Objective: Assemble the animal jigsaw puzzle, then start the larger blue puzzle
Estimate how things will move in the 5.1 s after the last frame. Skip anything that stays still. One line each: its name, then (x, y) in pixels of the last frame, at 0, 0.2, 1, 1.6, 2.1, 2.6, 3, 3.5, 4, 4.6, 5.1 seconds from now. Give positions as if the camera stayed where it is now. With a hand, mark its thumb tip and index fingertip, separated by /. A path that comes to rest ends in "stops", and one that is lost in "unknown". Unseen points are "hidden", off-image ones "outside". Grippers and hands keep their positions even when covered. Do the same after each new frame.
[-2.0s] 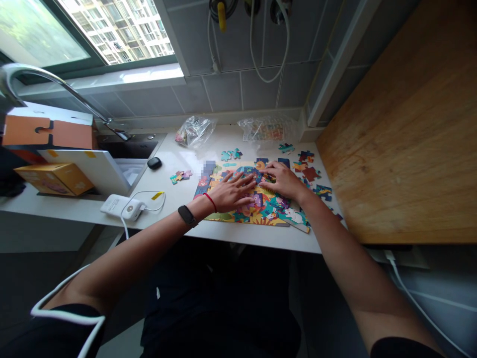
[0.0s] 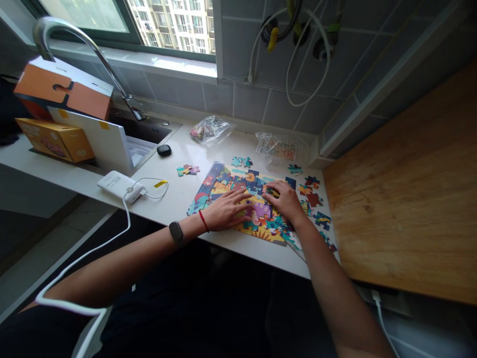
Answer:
joined teal, blue and white puzzle section: (294, 242) (294, 242) (294, 242) (294, 242) (294, 242) (294, 242) (294, 242) (295, 243) (300, 241) (301, 241) (308, 243)
left hand: (249, 218)/(253, 208) (250, 206)/(253, 195) (248, 204)/(252, 197) (248, 203)/(251, 197) (246, 197)/(247, 197) (245, 197)/(247, 197) (247, 199)/(250, 198) (248, 200)/(249, 199) (246, 199)/(249, 196) (252, 227)/(263, 223) (262, 228)/(275, 221)
right hand: (263, 194)/(263, 188) (264, 193)/(264, 189) (260, 191)/(256, 188) (271, 182)/(268, 181) (263, 194)/(262, 190) (261, 207)/(267, 203) (274, 206)/(279, 208) (292, 250)/(294, 237) (297, 246)/(296, 235) (297, 245)/(296, 234) (306, 246)/(305, 237)

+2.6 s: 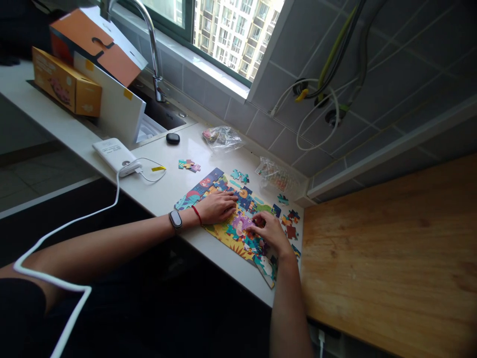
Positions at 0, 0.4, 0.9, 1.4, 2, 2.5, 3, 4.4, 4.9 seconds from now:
joined teal, blue and white puzzle section: (266, 266) (266, 266) (266, 266) (270, 265) (270, 265) (277, 268) (281, 268) (281, 256) (282, 259)
left hand: (236, 209)/(236, 209) (237, 212)/(239, 211) (238, 213)/(238, 212) (236, 212)/(239, 209) (233, 239)/(243, 238) (242, 244)/(255, 241) (217, 238)/(225, 236) (212, 226)/(225, 211) (212, 236)/(225, 227)
right hand: (246, 223)/(252, 221) (260, 226)/(262, 230) (261, 273)/(267, 260) (267, 270)/(269, 259) (268, 269)/(270, 258) (275, 272)/(276, 263) (275, 271)/(278, 260) (266, 250)/(272, 239) (270, 249)/(274, 244)

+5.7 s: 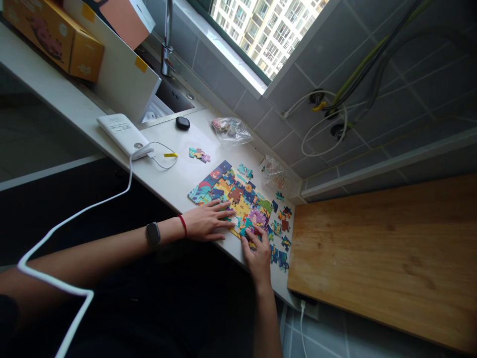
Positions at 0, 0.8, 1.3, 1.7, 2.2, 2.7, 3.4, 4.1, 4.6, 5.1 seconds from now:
dark blue puzzle piece: (216, 194) (216, 194) (216, 194) (216, 194) (216, 194) (216, 194) (220, 194) (220, 193) (222, 191) (228, 178)
left hand: (224, 238)/(236, 226) (224, 230)/(229, 228) (222, 225)/(228, 226) (221, 224)/(227, 227) (210, 200)/(222, 187) (215, 199)/(226, 195) (216, 197)/(226, 193) (217, 193)/(225, 193) (222, 193)/(226, 190) (236, 178)/(226, 174)
right hand: (245, 237)/(244, 229) (241, 240)/(241, 229) (243, 239)/(244, 230) (267, 244)/(269, 237) (263, 240)/(262, 234) (260, 237)/(257, 232) stops

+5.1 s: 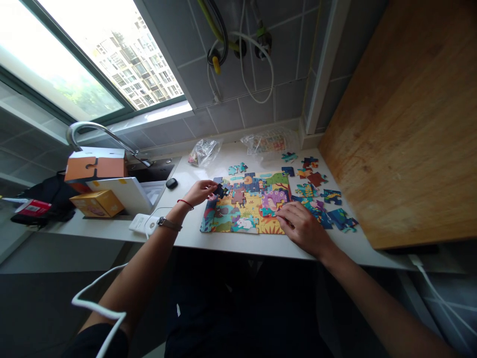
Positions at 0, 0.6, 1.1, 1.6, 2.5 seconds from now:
left hand: (221, 187)/(218, 189) (213, 182)/(215, 184) (239, 184)/(241, 182) (249, 183)/(255, 174) (279, 178)/(285, 173)

